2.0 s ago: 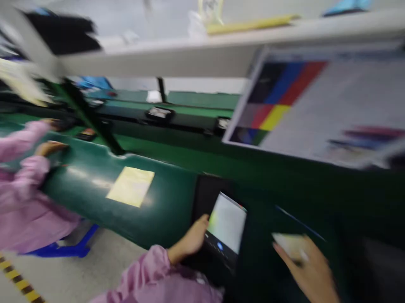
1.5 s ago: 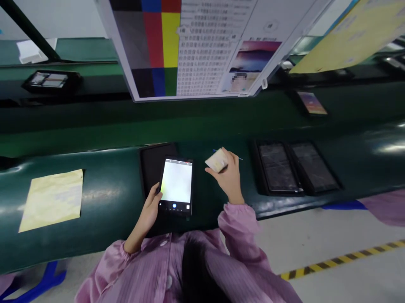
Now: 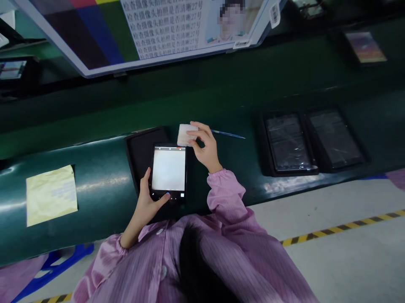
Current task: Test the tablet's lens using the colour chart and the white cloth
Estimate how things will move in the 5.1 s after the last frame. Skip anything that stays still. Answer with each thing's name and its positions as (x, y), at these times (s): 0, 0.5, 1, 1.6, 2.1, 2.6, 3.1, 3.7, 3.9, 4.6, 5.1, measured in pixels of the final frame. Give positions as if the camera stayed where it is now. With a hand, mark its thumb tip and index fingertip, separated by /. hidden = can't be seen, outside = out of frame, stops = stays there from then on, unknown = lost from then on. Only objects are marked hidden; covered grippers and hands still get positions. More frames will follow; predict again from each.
black tablet: (169, 173) (168, 173) (169, 172) (169, 170) (169, 172) (169, 171) (169, 172) (169, 174) (170, 173) (149, 148) (152, 161)
folded white cloth: (187, 135) (187, 136) (186, 135) (180, 134) (182, 134) (195, 127) (217, 122) (207, 136) (200, 140) stops
left hand: (167, 192)/(148, 168) (167, 192)/(148, 168) (167, 193)/(148, 168) (169, 196)/(148, 167) (169, 195)/(148, 168) (168, 195)/(149, 168) (167, 194)/(148, 168) (147, 178)/(149, 171) (150, 176)/(154, 171) (122, 166)/(123, 154) (130, 172)/(132, 164)
right hand: (192, 137)/(187, 135) (192, 137)/(186, 137) (191, 136)/(186, 136) (186, 139)/(185, 135) (188, 138)/(186, 135) (200, 135)/(211, 125) (220, 130)/(235, 121) (211, 135)/(211, 122) (205, 138)/(202, 126) stops

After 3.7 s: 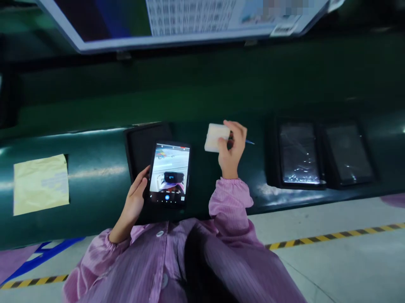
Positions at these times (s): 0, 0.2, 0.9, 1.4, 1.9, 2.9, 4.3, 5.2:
black tablet: (170, 173) (170, 172) (148, 146) (150, 159) stops
folded white cloth: (217, 138) (208, 140) (207, 139) (207, 139) (207, 138) (165, 123) (170, 121) (209, 148)
left hand: (146, 176)/(148, 167) (149, 174)/(154, 169) (119, 163)/(122, 149) (128, 169)/(131, 159) unknown
right hand: (221, 137)/(222, 122) (213, 139)/(210, 125) (210, 134)/(211, 125) (211, 137)/(210, 125) (211, 137)/(212, 126) (172, 126)/(169, 124) (172, 126)/(176, 118) (106, 204)/(93, 205)

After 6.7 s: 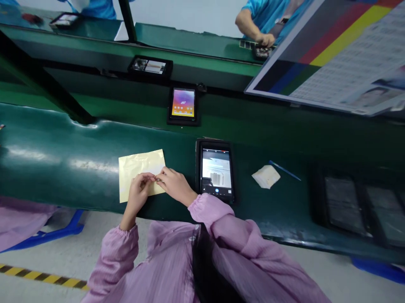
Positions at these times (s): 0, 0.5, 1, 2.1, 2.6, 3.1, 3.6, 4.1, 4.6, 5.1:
blue pen: (285, 170) (285, 170) (285, 170) (248, 171) (251, 176) stops
small white sticker: (156, 177) (217, 180) hidden hidden hidden hidden hidden hidden hidden hidden
left hand: (151, 179)/(152, 177) (143, 183)/(139, 178) (147, 182)/(144, 178) (207, 146)/(209, 143) (208, 145)/(210, 143) (208, 146)/(211, 143) stops
right hand: (156, 182)/(156, 181) (218, 178)/(220, 181) unknown

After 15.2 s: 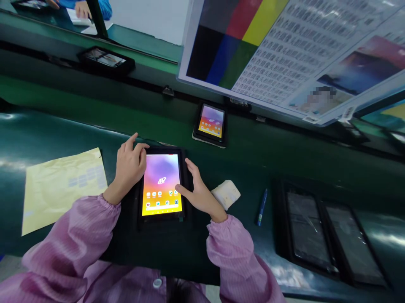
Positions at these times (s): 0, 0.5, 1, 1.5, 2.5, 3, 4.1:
black tablet: (162, 184) (162, 184) (162, 190) (164, 201) (161, 209) (165, 200) (163, 208)
left hand: (143, 148)/(147, 147) (144, 149)/(149, 150) (148, 153)/(150, 154) (137, 143)/(146, 159) (139, 146)/(158, 159) (141, 140)/(161, 154) (144, 147)/(160, 160)
right hand: (176, 184)/(186, 159) (177, 177)/(182, 163) (179, 179)/(182, 164) (196, 173)/(186, 162) (185, 175)/(172, 181) (181, 171)/(176, 174) (183, 175)/(170, 178)

